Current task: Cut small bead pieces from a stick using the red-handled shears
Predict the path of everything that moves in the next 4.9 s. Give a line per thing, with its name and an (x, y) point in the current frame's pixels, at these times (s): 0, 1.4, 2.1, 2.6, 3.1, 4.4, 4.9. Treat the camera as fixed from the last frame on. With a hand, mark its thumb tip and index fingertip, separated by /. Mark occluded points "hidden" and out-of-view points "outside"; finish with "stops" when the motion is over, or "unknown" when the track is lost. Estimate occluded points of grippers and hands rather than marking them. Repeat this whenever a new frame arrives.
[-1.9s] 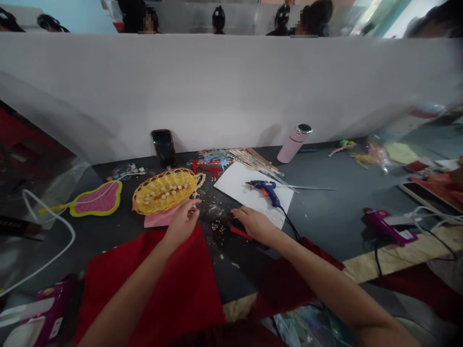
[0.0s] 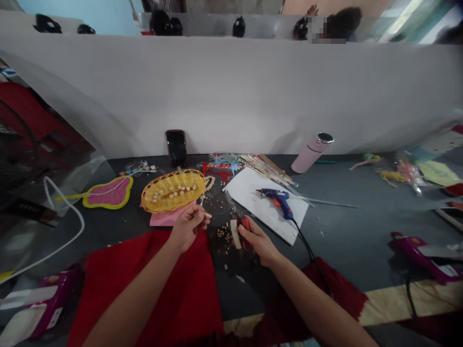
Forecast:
red-handled shears: (240, 224) (244, 214) (244, 215) (246, 205) (240, 212) (236, 209) (236, 209)
short pale stick: (206, 214) (204, 209) (207, 211) (206, 210) (207, 211) (212, 226) (216, 231)
left hand: (204, 214)/(203, 212) (206, 210)/(207, 211) (209, 212)/(208, 213) (210, 211)/(209, 212) (208, 214)/(209, 206) (212, 227)/(216, 222) (216, 232)/(217, 236)
right hand: (239, 227)/(236, 221) (247, 235)/(236, 222) (245, 227)/(239, 215) (248, 219)/(244, 209) (243, 224)/(241, 212) (224, 229)/(222, 229) (218, 234)/(218, 234)

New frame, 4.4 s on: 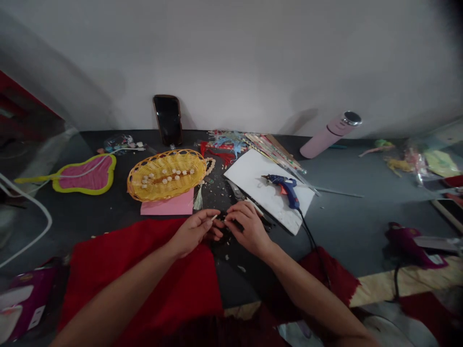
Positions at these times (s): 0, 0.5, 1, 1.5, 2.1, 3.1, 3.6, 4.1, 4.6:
short pale stick: (214, 218) (219, 225) stops
left hand: (214, 220)/(218, 214) (219, 226)/(219, 229) (220, 228)/(220, 233) (220, 230)/(220, 232) (221, 228)/(220, 234) (220, 228)/(219, 233) (221, 230)/(219, 234) (221, 230)/(221, 233) (220, 229)/(221, 230)
right hand: (228, 221)/(225, 222) (222, 228)/(222, 228) (223, 230)/(217, 226) (223, 228)/(219, 227) (224, 231)/(218, 225) (225, 230)/(220, 228) (225, 230)/(220, 228) (225, 229)/(220, 227) (232, 221)/(226, 217)

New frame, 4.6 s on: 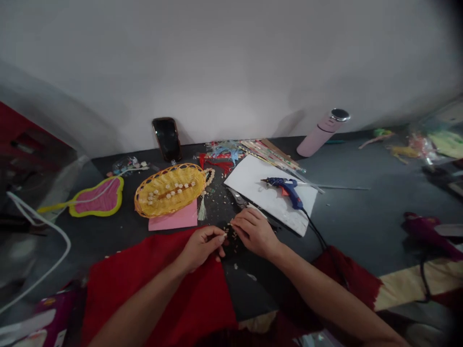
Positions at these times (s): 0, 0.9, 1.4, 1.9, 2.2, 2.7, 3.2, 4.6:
red-handled shears: (242, 202) (259, 205) (257, 206) (251, 240) (241, 227) (240, 226) (238, 231) (249, 239)
short pale stick: (223, 234) (225, 237) (221, 233) (209, 213) (207, 203) (208, 204) (207, 210) (210, 216)
left hand: (224, 238)/(225, 239) (228, 237)/(225, 238) (224, 235)/(223, 236) (211, 214)/(212, 213) (209, 207)/(210, 204) (209, 208)/(210, 205) (211, 211)/(214, 211) (216, 218)/(214, 223)
right hand: (236, 228)/(229, 225) (247, 216)/(251, 212) (254, 214)/(249, 211) (243, 235)/(238, 227) (243, 228)/(234, 221) (243, 229)/(234, 221) (241, 231)/(232, 224) (242, 238)/(230, 217)

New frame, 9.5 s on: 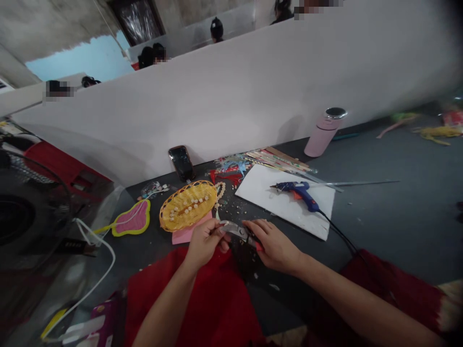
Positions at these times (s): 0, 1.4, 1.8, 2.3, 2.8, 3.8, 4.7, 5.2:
red-handled shears: (245, 235) (247, 237) (247, 242) (247, 242) (248, 222) (261, 215) (264, 219) (272, 208)
short pale stick: (219, 227) (220, 227) (221, 237) (223, 236) (229, 229) (228, 223) (230, 240) (227, 238)
left hand: (227, 227)/(225, 234) (229, 229)/(227, 234) (228, 240)/(225, 244) (230, 236)/(229, 241) (232, 227)/(232, 232) (234, 229)/(232, 224) (232, 245)/(236, 236) (229, 242)/(233, 235)
right hand: (259, 245)/(242, 224) (260, 247)/(245, 231) (262, 250)/(242, 231) (260, 249)/(245, 234) (255, 232)/(250, 214) (259, 226)/(262, 210) (274, 235)/(269, 220) (281, 220)/(279, 216)

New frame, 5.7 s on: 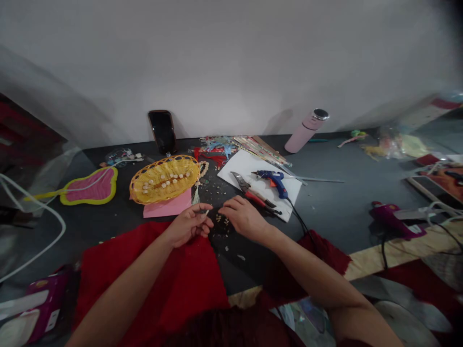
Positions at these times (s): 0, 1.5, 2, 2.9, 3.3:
short pale stick: (206, 213) (218, 213) (219, 215) (218, 219) (218, 219)
left hand: (207, 216)/(211, 209) (219, 215)/(219, 216) (220, 217)/(220, 221) (220, 221)/(219, 224) (220, 221)/(218, 226)
right hand: (228, 214)/(219, 214) (225, 214)/(222, 214) (222, 217)/(221, 217) (222, 221)/(221, 222) (222, 222)/(217, 218)

